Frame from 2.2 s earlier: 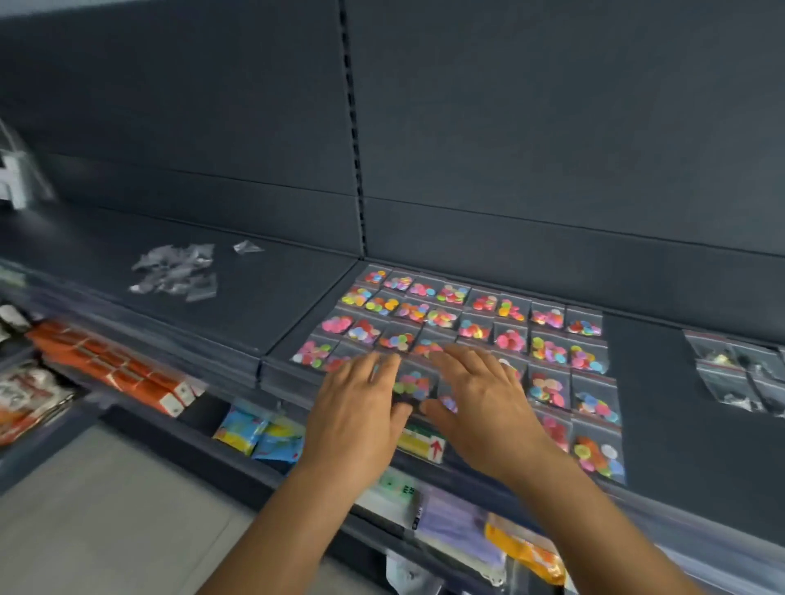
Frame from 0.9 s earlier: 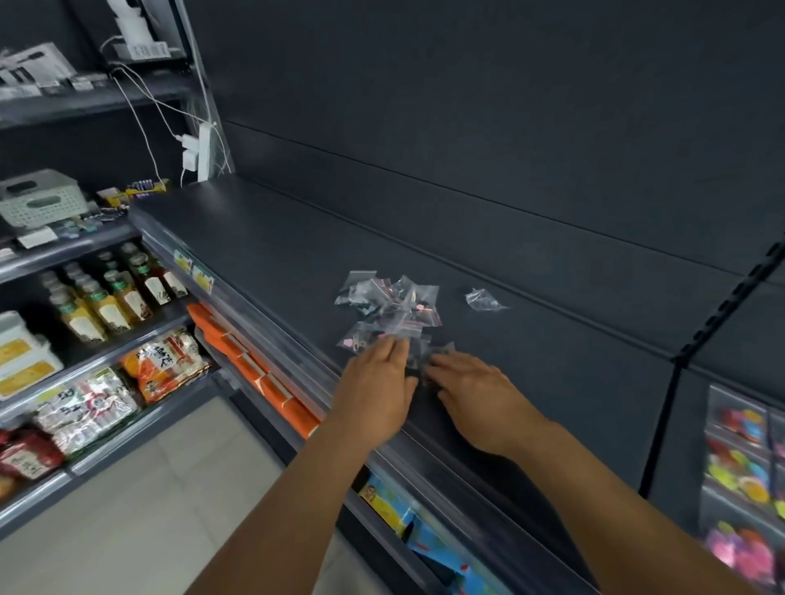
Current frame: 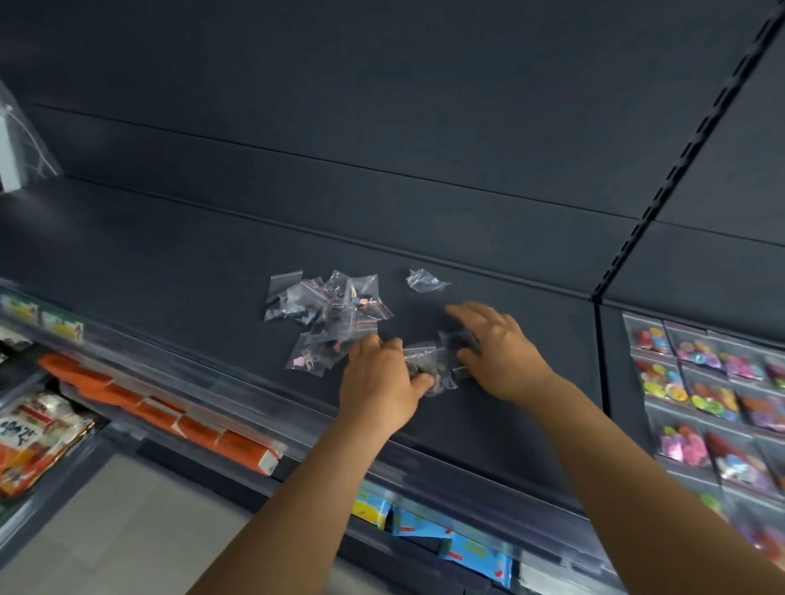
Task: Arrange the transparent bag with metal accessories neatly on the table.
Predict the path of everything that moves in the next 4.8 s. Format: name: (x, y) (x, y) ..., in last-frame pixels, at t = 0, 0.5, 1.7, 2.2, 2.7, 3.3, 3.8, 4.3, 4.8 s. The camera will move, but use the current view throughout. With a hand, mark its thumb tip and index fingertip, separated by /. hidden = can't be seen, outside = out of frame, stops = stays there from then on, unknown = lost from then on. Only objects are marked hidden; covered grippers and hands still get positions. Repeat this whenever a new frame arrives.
clear bag of dark metal accessories: (423, 366) (420, 344) outside outside outside outside outside outside outside
clear bag of dark metal accessories: hidden (437, 374) outside outside outside outside outside outside outside
clear bag of gold metal accessories: (456, 353) (479, 369) (434, 371) stops
left hand: (431, 370)/(397, 335) (432, 359)/(426, 337) outside outside outside outside outside outside outside
right hand: (466, 351)/(449, 309) (481, 347)/(477, 350) outside outside outside outside outside outside outside

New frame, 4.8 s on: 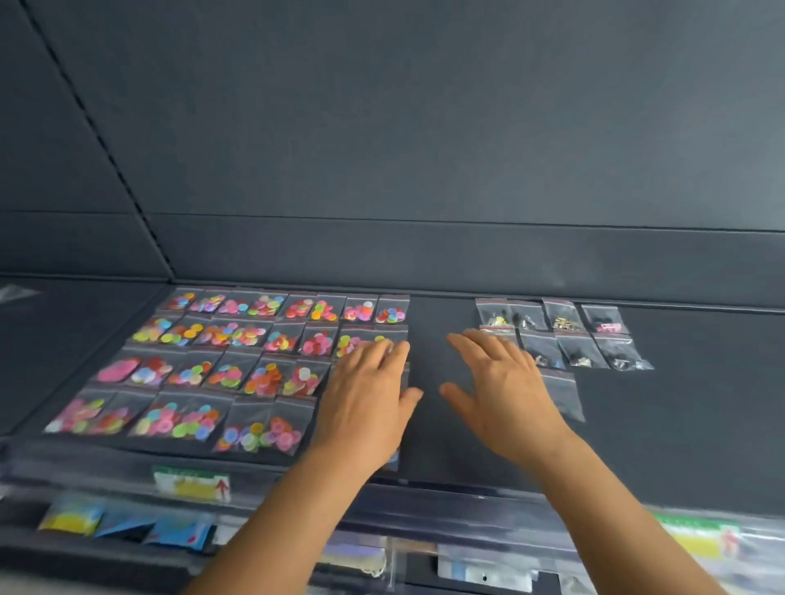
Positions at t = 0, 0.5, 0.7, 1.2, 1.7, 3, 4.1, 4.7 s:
clear bag of gold metal accessories: outside outside outside outside outside outside (81, 354) (355, 406)
clear bag of silver metal accessories: (15, 293) (15, 293) (15, 293) (15, 293) (15, 293) (5, 324) (126, 359) (407, 404)
left hand: (421, 374)/(405, 320) (124, 415)/(113, 359) outside outside outside outside (80, 327)/(86, 341) (369, 362)/(374, 371)
right hand: (440, 379)/(449, 326) (143, 417)/(164, 352) (8, 438)/(42, 371) outside outside outside (92, 316)/(67, 343) (383, 370)/(372, 384)

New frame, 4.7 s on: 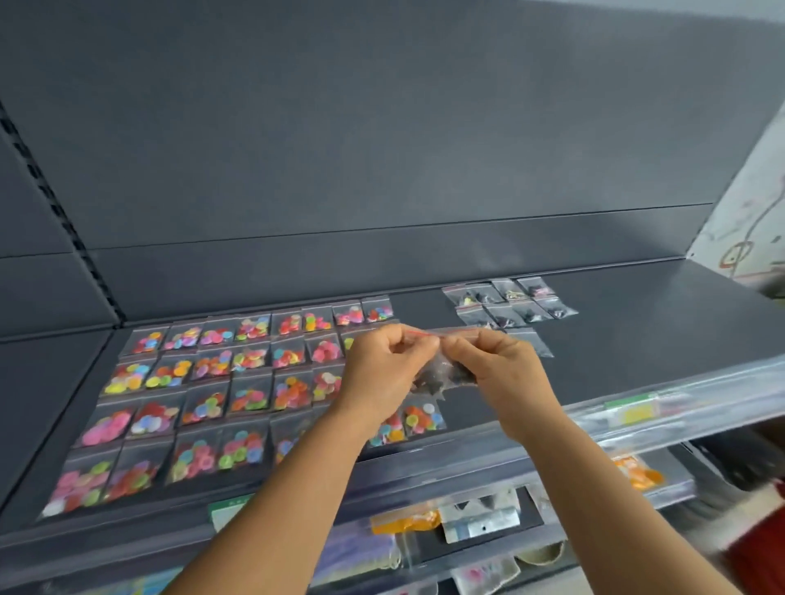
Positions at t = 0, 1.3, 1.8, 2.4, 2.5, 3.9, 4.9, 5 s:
clear bag of gold metal accessories: (428, 372) (571, 330) (579, 330) (571, 330) (571, 328) hidden hidden hidden
clear bag of silver metal accessories: (454, 366) (591, 330) (588, 334) (581, 329) (581, 328) hidden hidden hidden
left hand: (434, 332)/(437, 340) (562, 311)/(562, 317) (570, 321)/(563, 307) (570, 335)/(555, 332) (571, 335)/(556, 332) outside outside outside
right hand: (440, 339)/(436, 352) (593, 310)/(591, 309) (591, 330)/(576, 327) (578, 330)/(569, 328) (579, 329)/(569, 328) (58, 588)/(68, 501) outside outside

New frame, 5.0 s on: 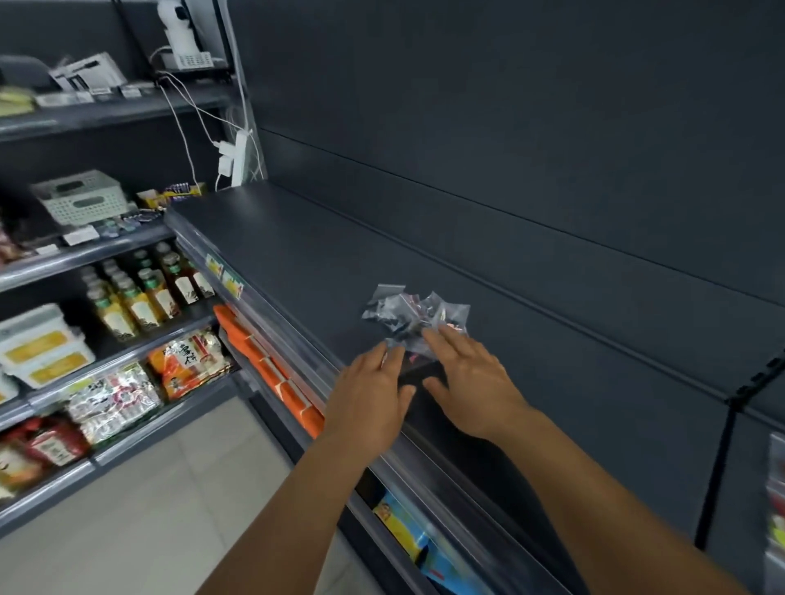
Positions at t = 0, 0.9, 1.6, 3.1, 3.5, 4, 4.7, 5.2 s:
clear bag of metal accessories: hidden (477, 377) (458, 353) hidden hidden hidden hidden hidden
left hand: (413, 380)/(399, 335) (478, 381)/(483, 340) (453, 344)/(453, 350) unknown
right hand: (425, 374)/(426, 321) (506, 373)/(535, 363) (516, 371)/(506, 372) unknown

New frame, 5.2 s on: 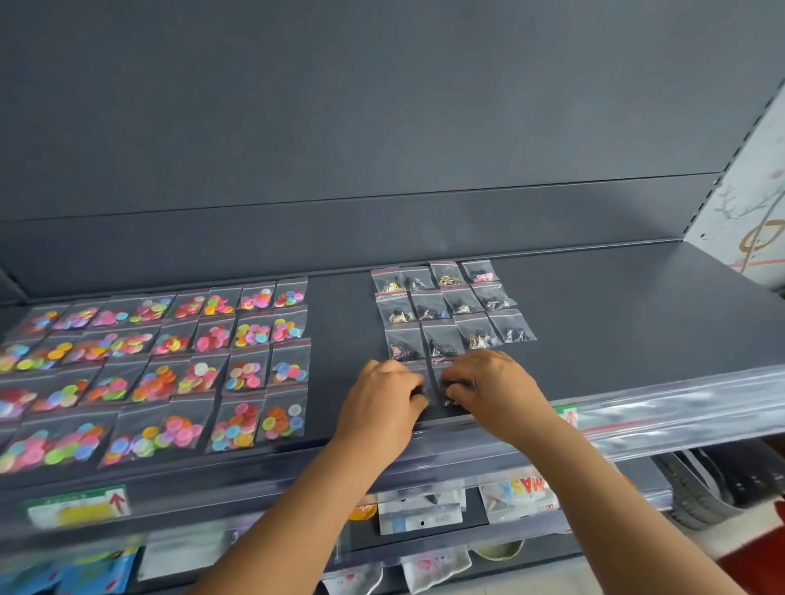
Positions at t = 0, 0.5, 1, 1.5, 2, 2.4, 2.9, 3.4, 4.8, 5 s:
clear bag of metal clasps: outside outside outside outside outside outside outside outside (154, 431) (276, 427)
clear bag of metal clasps: outside outside outside outside outside outside outside outside (183, 432) (293, 433)
left hand: (426, 387)/(421, 379) (355, 384)/(338, 335) (43, 464)/(20, 404) outside outside outside outside outside (194, 381)/(189, 389) (293, 379)/(300, 380)
right hand: (452, 387)/(451, 397) (369, 392)/(372, 340) (57, 458)/(76, 384) outside outside outside outside outside (242, 393)/(224, 412) (341, 397)/(324, 411)

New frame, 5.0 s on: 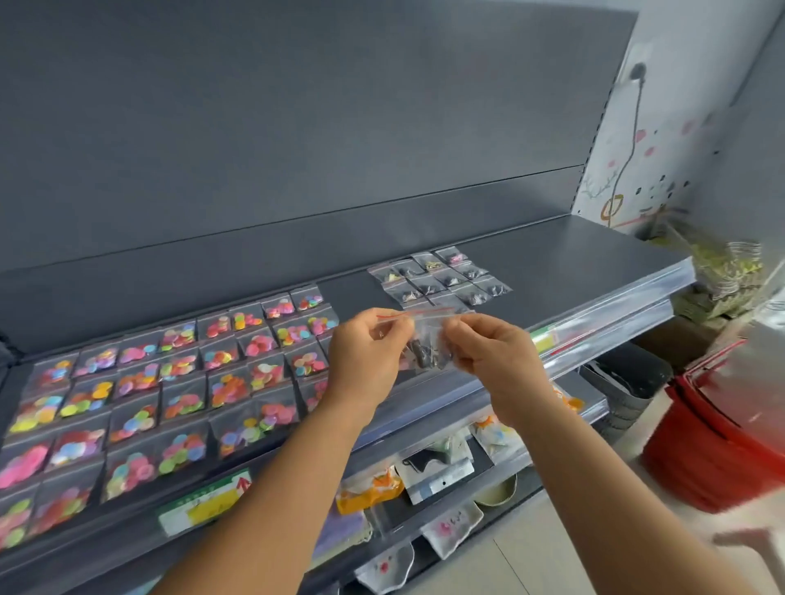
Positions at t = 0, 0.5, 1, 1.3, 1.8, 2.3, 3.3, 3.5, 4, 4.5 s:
clear bag of metal clasps: (418, 342) (489, 300) (495, 281) (515, 298) (526, 302) (519, 302) (512, 306) hidden hidden hidden
clear bag of metal clasps: (437, 339) (509, 291) (521, 275) (537, 285) (541, 296) (537, 295) (521, 295) hidden hidden hidden
left hand: (406, 319)/(412, 318) (489, 279)/(491, 280) (482, 274)/(489, 274) (497, 291)/(505, 293) (511, 303)/(500, 291) (509, 309)/(494, 306) (314, 392)/(267, 354) (184, 473)/(123, 430) outside outside
right hand: (443, 322)/(436, 333) (508, 283)/(503, 293) (521, 274)/(519, 280) (524, 286)/(528, 290) (522, 301)/(509, 294) (517, 306)/(511, 309) (321, 391)/(298, 341) (199, 471)/(176, 406) outside outside

